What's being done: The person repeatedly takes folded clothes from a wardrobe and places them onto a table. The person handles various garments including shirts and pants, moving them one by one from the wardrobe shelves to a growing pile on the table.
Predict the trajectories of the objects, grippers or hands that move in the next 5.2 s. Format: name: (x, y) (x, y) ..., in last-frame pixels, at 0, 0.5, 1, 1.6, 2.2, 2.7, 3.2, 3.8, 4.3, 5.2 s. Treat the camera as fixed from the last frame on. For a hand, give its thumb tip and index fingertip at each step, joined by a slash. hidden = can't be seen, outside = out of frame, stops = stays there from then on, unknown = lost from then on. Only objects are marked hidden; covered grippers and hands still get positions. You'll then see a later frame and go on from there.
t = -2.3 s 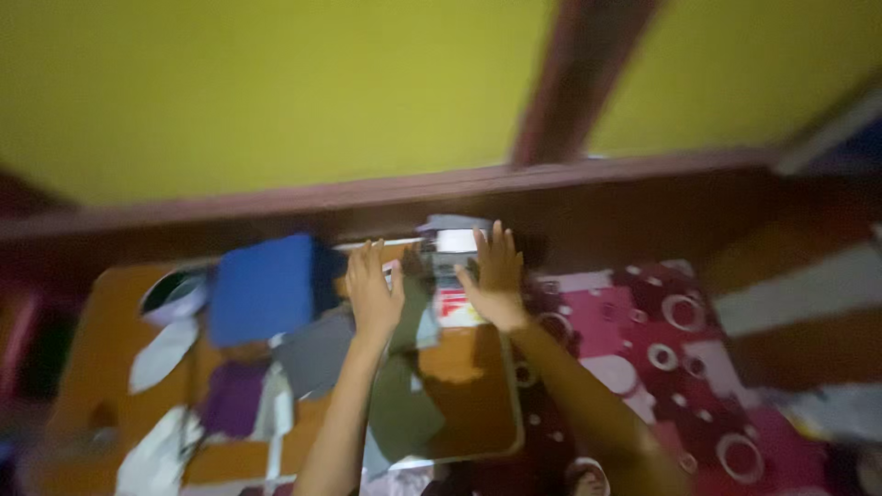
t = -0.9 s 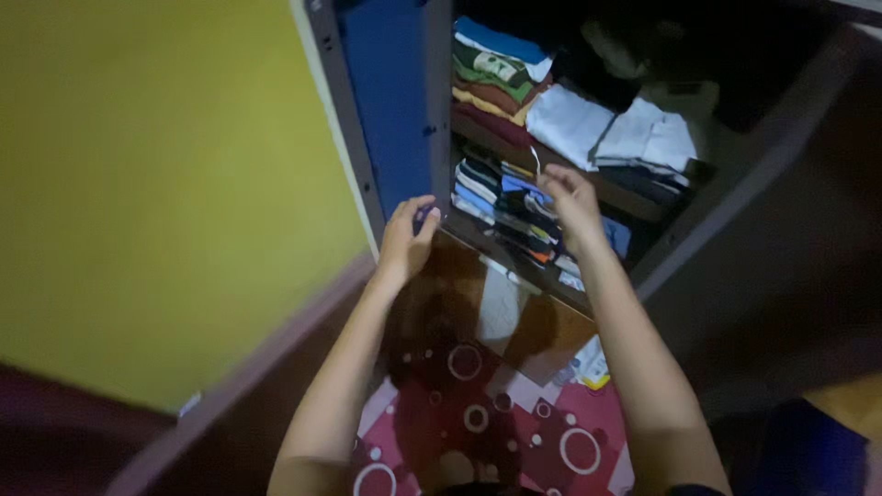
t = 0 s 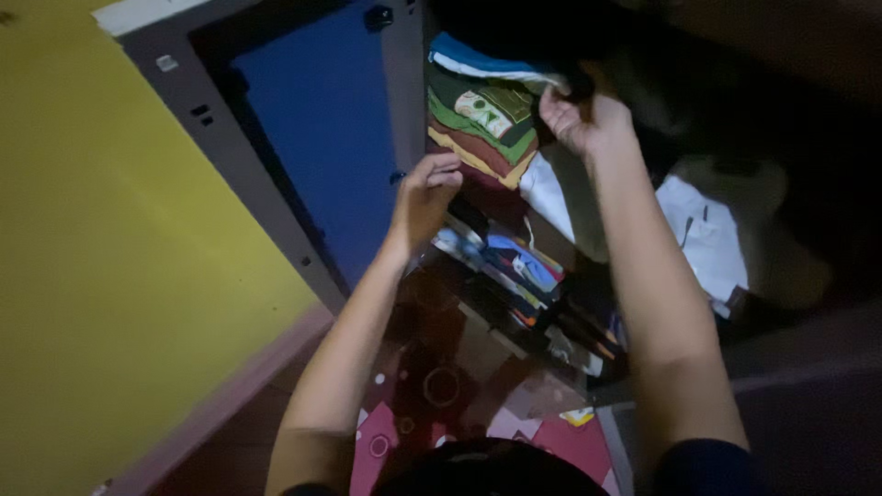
folded clothes stack with teal top: (493, 80) (490, 57) (492, 54) (500, 51) (495, 58) (504, 48) (511, 50) (495, 195) (456, 305) outside
left hand: (460, 176)/(459, 158) (459, 82)/(483, 81) (453, 106)/(471, 107) (451, 85)/(476, 85) (449, 60)/(478, 68) (444, 48)/(478, 43) (441, 47)/(490, 48) (431, 194)/(455, 201) (399, 336)/(411, 314) outside
right hand: (591, 70)/(569, 76) (561, 26)/(543, 40) (537, 57)/(532, 63) (555, 63)/(539, 80) (543, 64)/(533, 70) (542, 81)/(558, 74) (563, 66)/(560, 65) (568, 175)/(540, 186) (512, 266)/(497, 292) outside

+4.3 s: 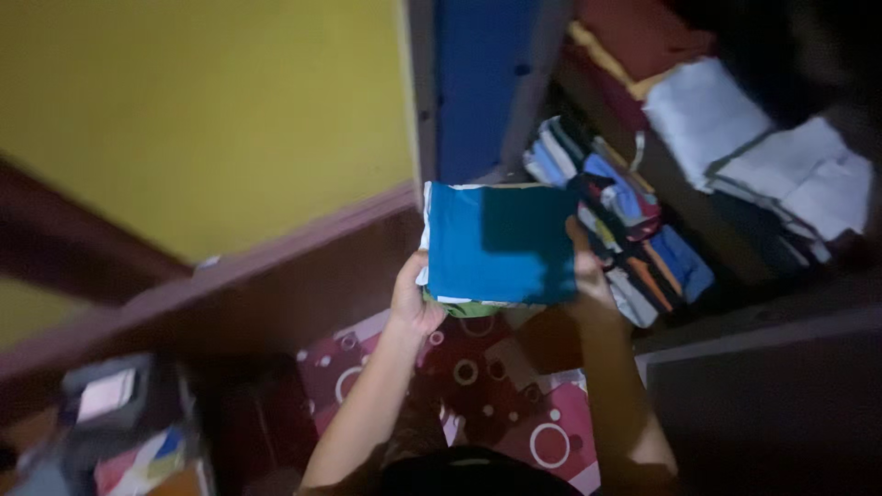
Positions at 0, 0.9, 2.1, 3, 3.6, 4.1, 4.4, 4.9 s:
folded clothes stack with teal top: (500, 245) outside outside outside outside hidden hidden hidden
left hand: (433, 256)/(452, 239) outside outside outside outside (218, 399)/(249, 368) (281, 289)/(313, 269) (354, 169)/(383, 165)
right hand: (574, 225)/(547, 247) outside outside outside (151, 459)/(162, 430) (423, 463)/(423, 422) (462, 360)/(465, 326) (503, 223)/(497, 203)

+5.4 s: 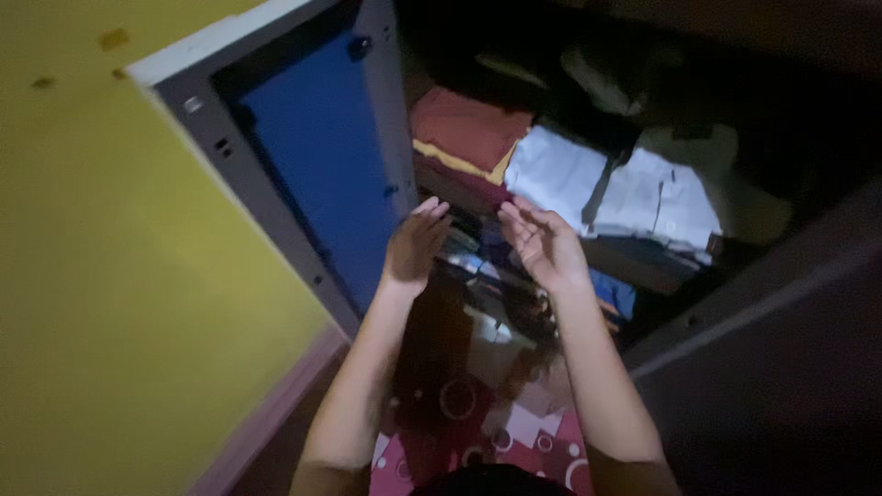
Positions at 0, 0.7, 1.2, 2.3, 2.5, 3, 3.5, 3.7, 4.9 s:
folded rust and mustard clothes: (469, 132) (464, 120) (444, 91) (460, 204) (434, 232) (387, 375) outside outside outside
left hand: (420, 214)/(436, 200) (422, 156)/(432, 151) (408, 119)/(419, 115) (405, 206)/(422, 207) (379, 241)/(398, 236) (343, 429)/(327, 403) outside outside outside
right hand: (535, 211)/(516, 200) (502, 144)/(497, 140) (491, 55)/(481, 65) (503, 188)/(504, 176) (487, 223)/(483, 205) (458, 346)/(437, 336) outside outside outside

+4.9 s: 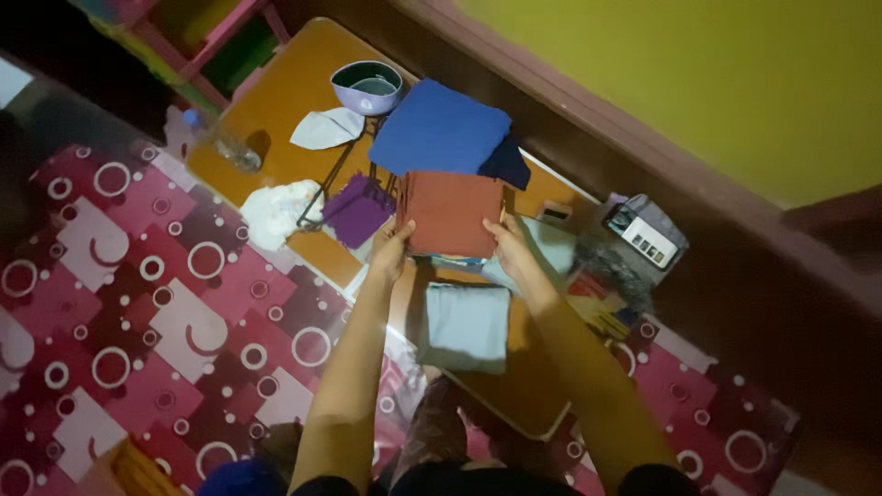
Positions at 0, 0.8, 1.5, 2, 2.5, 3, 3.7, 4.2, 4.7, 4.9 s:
folded light gray cloth: (464, 327) (464, 327) (442, 314) (437, 280) stops
left hand: (412, 222)/(414, 210) (399, 242)/(389, 238) (427, 292)/(418, 296) (599, 294)/(597, 266) outside outside outside outside outside outside
right hand: (485, 220)/(485, 207) (502, 248)/(510, 237) (465, 311)/(473, 299) (707, 412)/(736, 404) outside outside outside outside outside outside

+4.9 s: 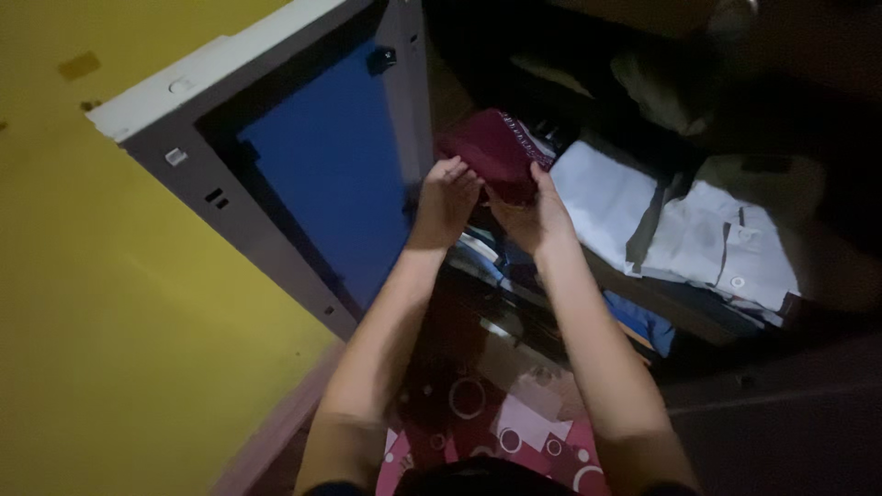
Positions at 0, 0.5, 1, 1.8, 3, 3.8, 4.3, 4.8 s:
folded maroon patterned garment: (496, 154) (498, 135) (488, 146) (335, 412) outside outside outside outside
left hand: (454, 156)/(466, 155) (432, 143)/(466, 138) (434, 191)/(439, 169) outside outside outside outside outside
right hand: (535, 165)/(512, 162) (534, 161)/(515, 152) (546, 185)/(538, 171) (325, 452)/(311, 429) outside outside outside outside

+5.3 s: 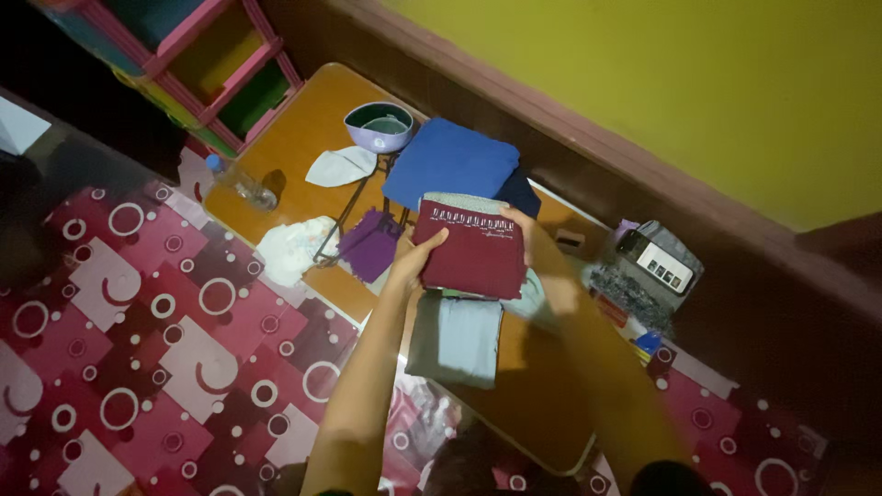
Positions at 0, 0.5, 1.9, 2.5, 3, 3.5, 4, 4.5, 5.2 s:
left hand: (445, 231)/(435, 223) (449, 237)/(427, 234) outside outside outside unknown
right hand: (502, 210)/(489, 210) (500, 215)/(509, 209) outside outside unknown

